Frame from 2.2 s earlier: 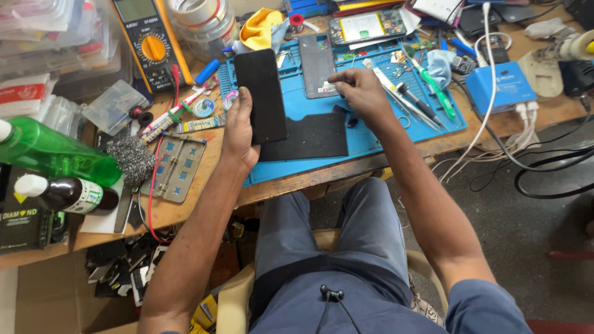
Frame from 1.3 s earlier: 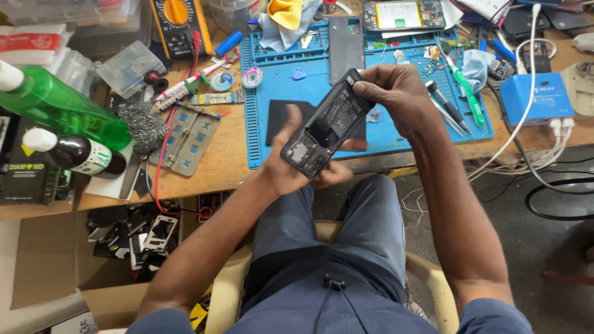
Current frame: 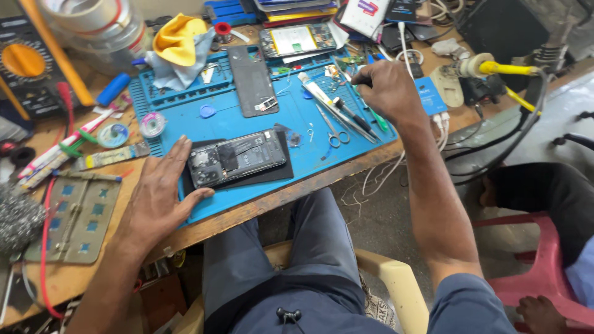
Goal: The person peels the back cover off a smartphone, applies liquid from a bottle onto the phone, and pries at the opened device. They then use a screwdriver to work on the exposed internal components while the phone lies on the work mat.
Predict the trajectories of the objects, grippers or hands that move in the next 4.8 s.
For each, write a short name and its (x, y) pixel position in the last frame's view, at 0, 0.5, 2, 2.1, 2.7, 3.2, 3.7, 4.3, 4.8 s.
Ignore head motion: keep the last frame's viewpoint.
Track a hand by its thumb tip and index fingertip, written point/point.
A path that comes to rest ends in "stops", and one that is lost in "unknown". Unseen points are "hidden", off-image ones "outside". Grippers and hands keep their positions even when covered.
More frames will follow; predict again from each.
black smartphone with exposed internals: (237, 158) (237, 158) (220, 163) (220, 163) (225, 165) stops
black precision screwdriver: (355, 118) (358, 114) (183, 135) (183, 136) (171, 139) (170, 128) (171, 130) (177, 125) (189, 132)
left hand: (212, 191)/(185, 137) (202, 202)/(168, 141) (190, 202)/(177, 160) (190, 202)/(177, 160) (182, 159)/(162, 108) (197, 133)/(186, 88) (198, 148)/(190, 96) (211, 145)/(199, 116) (180, 149)/(182, 126)
right hand: (361, 86)/(356, 80) (357, 118)/(357, 103) (193, 143)/(192, 111) (192, 143)/(191, 111) (186, 130)/(164, 101) (181, 138)/(164, 97) (182, 132)/(165, 100) (183, 134)/(173, 93) (198, 141)/(187, 83)

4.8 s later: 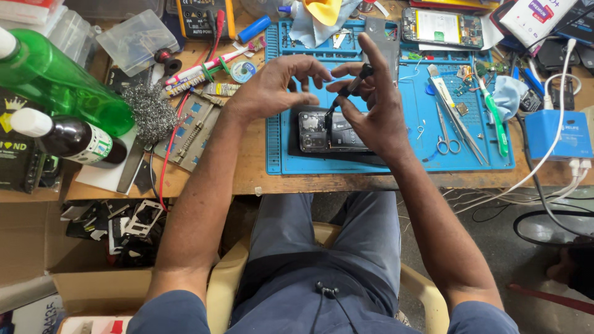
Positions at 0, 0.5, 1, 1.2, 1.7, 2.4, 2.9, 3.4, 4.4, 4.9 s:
black smartphone with exposed internals: (341, 133) (341, 133) (341, 133) (333, 133) (325, 133) (336, 135) stops
black precision screwdriver: (349, 88) (377, 69) (359, 96) (333, 98) (318, 93) (308, 91) (307, 90) (314, 86) (306, 83) (324, 79)
left hand: (318, 103)/(330, 81) (319, 98)/(316, 94) (303, 115)/(305, 99) (291, 131)/(299, 107) (292, 133)/(296, 110) (308, 109)/(319, 78) (308, 118)/(314, 74) (308, 108)/(325, 78) (310, 116)/(306, 85) (294, 107)/(299, 100)
right hand: (337, 100)/(368, 39) (358, 76)/(416, 29) (350, 99)/(386, 60) (325, 103)/(340, 61) (305, 100)/(315, 57) (308, 98)/(293, 57) (310, 93)/(288, 56) (310, 94)/(292, 58) (301, 105)/(296, 48) (318, 92)/(344, 31)

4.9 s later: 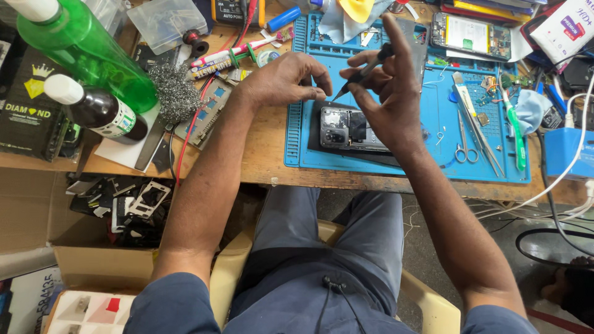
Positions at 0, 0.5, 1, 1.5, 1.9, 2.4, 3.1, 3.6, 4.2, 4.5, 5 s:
black smartphone with exposed internals: (360, 130) (360, 130) (351, 128) (344, 128) (352, 131) (367, 154) (367, 154) (367, 154) (367, 154) (367, 154) (370, 150)
black precision screwdriver: (360, 74) (398, 70) (361, 107) (349, 105) (333, 105) (341, 103) (342, 104) (344, 99) (387, 79) (401, 89) (354, 125)
left hand: (323, 100)/(328, 94) (338, 93)/(345, 89) (322, 154)/(326, 91) (323, 153)/(324, 94) (323, 151)/(326, 97) (336, 125)/(341, 85) (341, 124)/(344, 85) (339, 126)/(351, 83) (341, 106)/(336, 100) (343, 96)/(347, 92) (325, 157)/(333, 111)
right hand: (350, 87)/(390, 27) (381, 76)/(444, 36) (348, 117)/(379, 77) (335, 116)/(359, 76) (334, 119)/(327, 74) (339, 114)/(334, 74) (339, 118)/(332, 78) (333, 121)/(341, 68) (373, 88)/(421, 44) (385, 93)/(440, 57) (345, 136)/(367, 97)

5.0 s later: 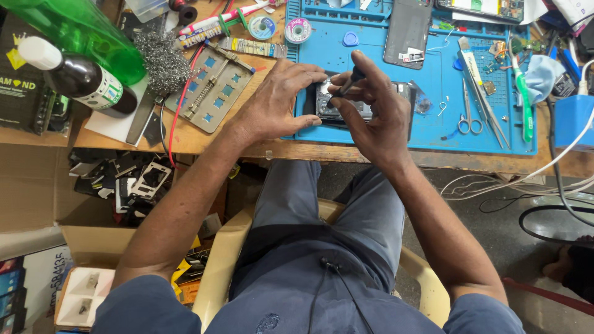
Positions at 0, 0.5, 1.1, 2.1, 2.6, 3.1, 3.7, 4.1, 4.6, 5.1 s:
black precision screwdriver: (346, 86) (343, 84) (342, 87) (336, 82) (332, 86) (336, 92) stops
left hand: (318, 126)/(325, 75) (318, 126)/(322, 76) (318, 127)/(322, 76) (331, 108)/(342, 76) (338, 113)/(336, 78) (314, 117)/(313, 108) (313, 114)/(310, 109) (300, 125)/(304, 110) (304, 117)/(312, 91) (305, 113)/(311, 93)
right hand: (338, 101)/(359, 54) (328, 98)/(353, 54) (325, 101)/(351, 61) (333, 98)/(332, 55) (334, 98)/(329, 57) (340, 98)/(341, 59) (340, 99)/(344, 57) (331, 105)/(335, 59) (328, 107)/(347, 47) (328, 113)/(350, 46)

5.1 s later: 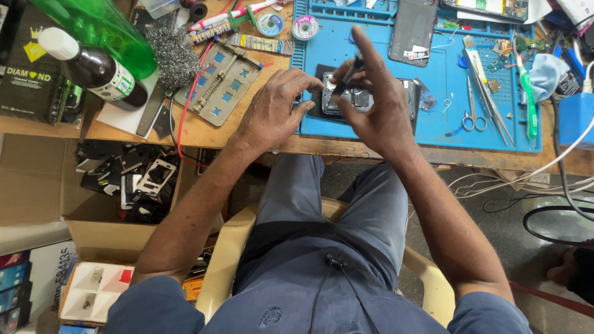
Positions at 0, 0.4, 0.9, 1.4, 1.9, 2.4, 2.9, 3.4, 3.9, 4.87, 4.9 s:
black precision screwdriver: (346, 79) (370, 73) (386, 86) (379, 82) (378, 80) (382, 72) (382, 73) (376, 71) (373, 79) outside outside
left hand: (312, 105)/(319, 85) (319, 111)/(324, 96) (330, 119)/(331, 70) (329, 118)/(329, 69) (342, 107)/(354, 59) (369, 100)/(391, 28) (366, 107)/(409, 41) (361, 111)/(404, 44) (348, 95)/(383, 33) (369, 52)/(377, 47) (371, 51)/(379, 47)
right hand: (336, 105)/(360, 36) (358, 87)/(413, 27) (374, 97)/(413, 49) (353, 96)/(391, 48) (364, 98)/(373, 48) (366, 92)/(384, 38) (372, 89)/(386, 38) (364, 90)/(381, 44) (366, 96)/(391, 46) outside outside

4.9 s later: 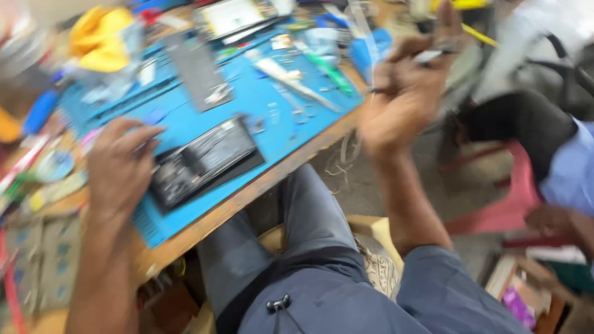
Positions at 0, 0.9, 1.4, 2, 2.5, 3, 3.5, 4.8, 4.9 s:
black smartphone with exposed internals: (204, 164) (204, 164) (204, 164) (204, 164) (197, 163) (189, 168) (184, 170) (157, 186) (157, 186)
black precision screwdriver: (418, 61) hidden hidden (330, 152) (186, 144) (181, 149) (144, 165) (131, 151) (130, 150)
left hand: (158, 139)/(161, 132) (149, 120)/(135, 104) (145, 135)/(134, 118) (151, 167)/(147, 151) (141, 186)/(149, 180) (135, 186)/(148, 181) (135, 187)/(147, 181) (153, 170)/(136, 119) (159, 168)/(144, 123)
right hand: (406, 63)/(440, 27) (472, 31)/(471, 15) (444, 37)/(468, 26) (320, 153)/(325, 144) (179, 159)/(215, 97) (176, 165)/(190, 114) (146, 175)/(126, 142) (140, 159)/(103, 138) (143, 164)/(102, 136)

